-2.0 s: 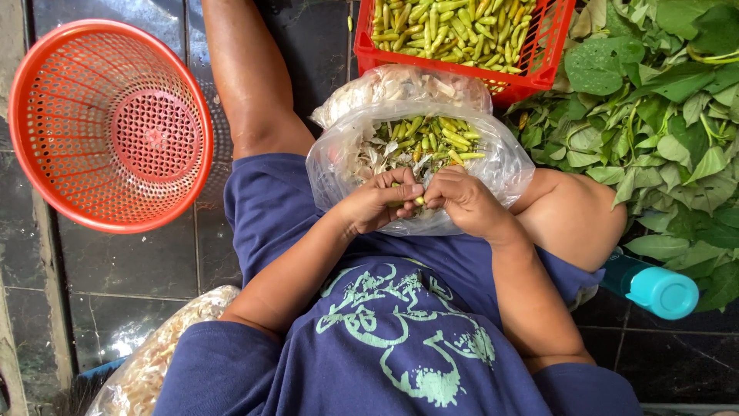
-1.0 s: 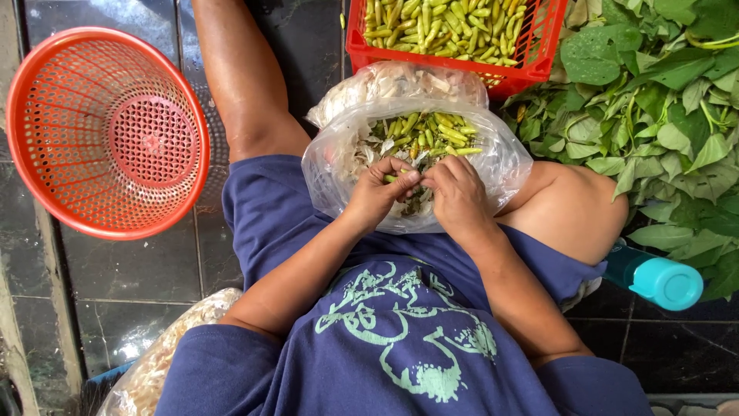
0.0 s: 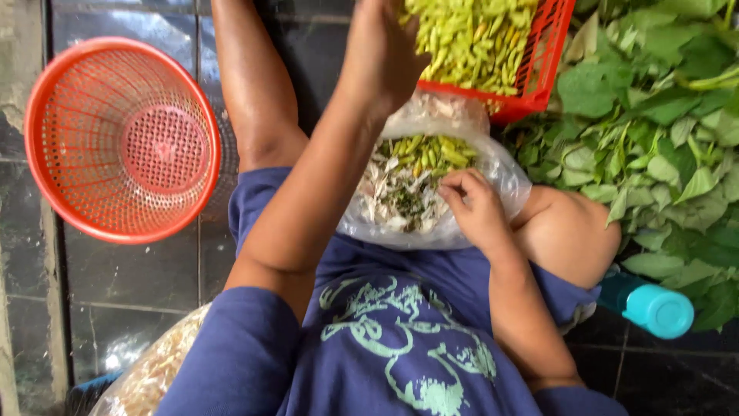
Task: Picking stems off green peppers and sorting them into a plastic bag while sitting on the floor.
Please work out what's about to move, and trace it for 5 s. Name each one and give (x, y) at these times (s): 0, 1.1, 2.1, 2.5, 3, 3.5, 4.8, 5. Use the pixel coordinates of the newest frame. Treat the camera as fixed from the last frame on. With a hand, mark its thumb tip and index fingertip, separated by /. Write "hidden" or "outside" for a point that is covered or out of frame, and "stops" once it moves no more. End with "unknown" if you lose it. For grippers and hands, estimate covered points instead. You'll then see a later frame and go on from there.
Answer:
handful of small green peppers: hidden (424, 138) (467, 157) (467, 157) (438, 167) (470, 152) (445, 163) (476, 156)
left hand: outside (403, 153)/(406, 138) (407, 184)/(407, 180) (418, 155)/(410, 146) (408, 161)/(405, 165) (406, 144)/(415, 141) (429, 194)/(430, 202) (407, 171)/(411, 167)
right hand: (442, 193)/(443, 188) (424, 154)/(439, 130) (482, 129)/(470, 137) (453, 145)/(454, 141) (417, 177)/(422, 168) (469, 144)/(463, 126) (448, 147)/(438, 149) (489, 132)/(478, 135)

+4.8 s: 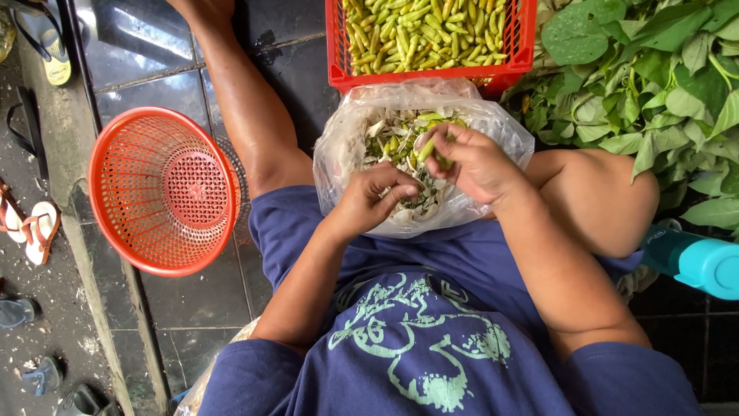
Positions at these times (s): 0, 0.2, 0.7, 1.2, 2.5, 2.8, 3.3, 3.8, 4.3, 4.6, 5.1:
handful of small green peppers: (433, 153) (462, 139) (452, 143) (440, 154) (434, 162) (444, 149) (436, 164) (419, 156) (413, 163) (431, 167) (436, 166)
left hand: (416, 187)/(419, 195) (400, 167)/(404, 163) (404, 159)/(400, 152) (394, 167)/(392, 158) (389, 167)/(389, 164) (373, 147)/(369, 145) (382, 148)/(374, 142) (384, 159)/(382, 158) (383, 164)/(384, 169) (397, 199)/(398, 190) (376, 148)/(362, 144)
right hand: (432, 135)/(424, 140) (470, 112)/(461, 116) (428, 143)/(430, 136) (433, 136)/(426, 134) (424, 141)/(419, 142) (448, 122)/(434, 123) (423, 139)/(422, 141) (398, 162)/(397, 155) (405, 172)/(399, 161) (428, 149)/(418, 147) (424, 150)/(426, 145)

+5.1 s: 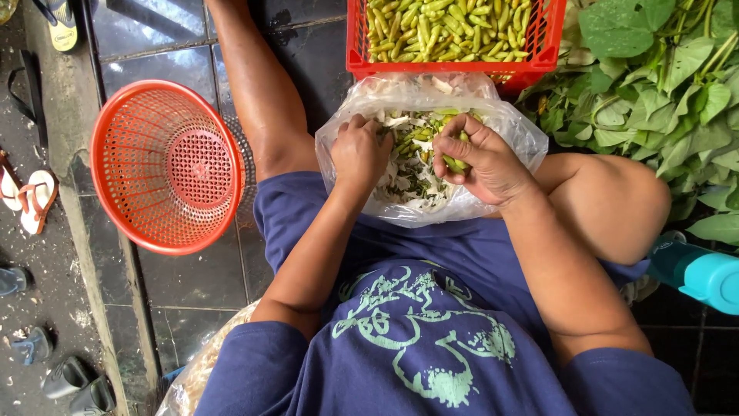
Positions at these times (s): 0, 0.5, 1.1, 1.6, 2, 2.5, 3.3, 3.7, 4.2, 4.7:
handful of small green peppers: (455, 159) (455, 155) (461, 162) (460, 163) (464, 162) (470, 156) (457, 158) hidden hidden hidden
left hand: (392, 139)/(378, 133) (419, 169)/(420, 161) (416, 184)/(422, 177) (414, 151)/(401, 150) (402, 155)/(398, 151) (416, 150)/(409, 143) (417, 196)/(410, 191) (412, 199)/(407, 187) (405, 205)/(395, 204) (395, 166)/(386, 160)
right hand: (444, 143)/(446, 138) (431, 155)/(432, 151) (456, 135)/(458, 138) (455, 138)/(452, 138) (454, 134)/(455, 136) (448, 141)/(449, 132) (450, 135)/(442, 129) (454, 24)/outside (439, 159)/(437, 146) (425, 157)/(426, 147)

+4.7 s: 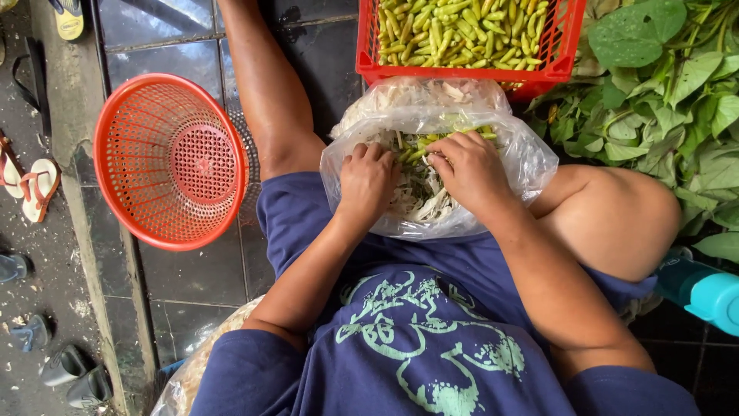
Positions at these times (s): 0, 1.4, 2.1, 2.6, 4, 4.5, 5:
handful of small green peppers: hidden (463, 153) (444, 162) (466, 152) (465, 166) (467, 158) (438, 158)
left hand: (398, 167)/(390, 161) (403, 148)/(406, 143) (417, 176)/(410, 164) (415, 159)/(409, 156) (419, 161)/(416, 162) (411, 154)/(405, 156) (412, 172)/(413, 171)
right hand: (430, 159)/(431, 149) (473, 129)/(461, 140) (426, 169)/(427, 160) (476, 124)/(459, 129) (455, 143)/(448, 143) (456, 137)/(453, 138) (431, 149)/(428, 157)

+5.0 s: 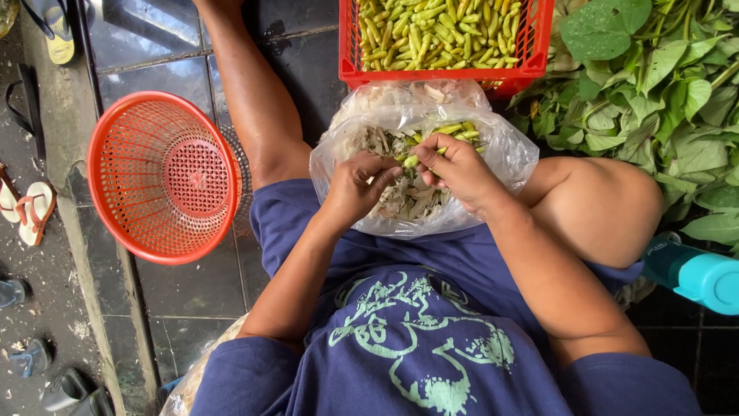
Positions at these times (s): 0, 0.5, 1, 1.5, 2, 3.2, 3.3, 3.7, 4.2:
handful of small green peppers: (425, 156) (446, 157) (458, 150) (432, 160) (450, 148) (432, 148) (432, 149) (484, 137) (475, 149)
left hand: (400, 170)/(401, 169) (416, 217)/(415, 212) (396, 167)/(399, 147) (395, 165)/(393, 162) (393, 146)/(389, 145) (407, 151)/(405, 152) (408, 152)/(408, 154) (411, 145)/(407, 146) (412, 140)/(411, 133)
right hand: (418, 148)/(416, 156) (442, 123)/(432, 142) (449, 124)/(447, 128) (411, 167)/(412, 165) (435, 151)/(433, 141) (417, 151)/(415, 148) (423, 147)/(419, 147) (486, 110)/(476, 110) (465, 124)/(460, 123)

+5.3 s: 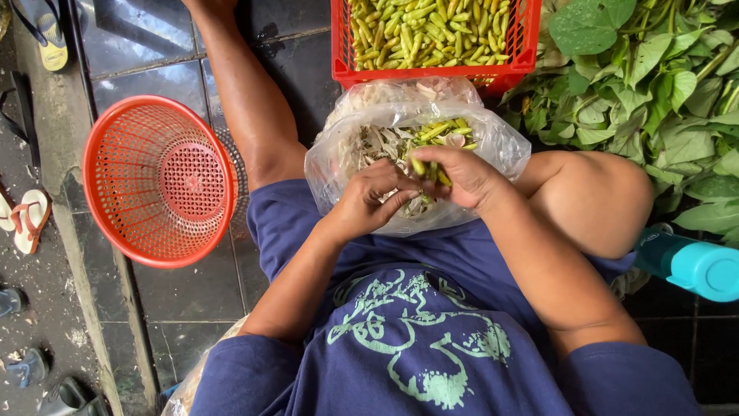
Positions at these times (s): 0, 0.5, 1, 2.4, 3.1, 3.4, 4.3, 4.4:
handful of small green peppers: (431, 171) (425, 162) (420, 167) (437, 154) (449, 165) (482, 139) (442, 164) (446, 168)
left hand: (418, 192)/(418, 192) (401, 172)/(394, 169) (394, 161)/(392, 171) (414, 176)/(409, 161) (419, 184)/(418, 185) (397, 165)/(400, 160) (416, 166)/(416, 166) (417, 167)/(419, 167)
right hand: (416, 154)/(412, 166) (404, 178)/(406, 164) (405, 173)/(405, 167) (413, 162)/(413, 153) (436, 139)/(433, 151) (482, 105)/(469, 114) (428, 145)/(426, 155) (429, 142)/(427, 156)

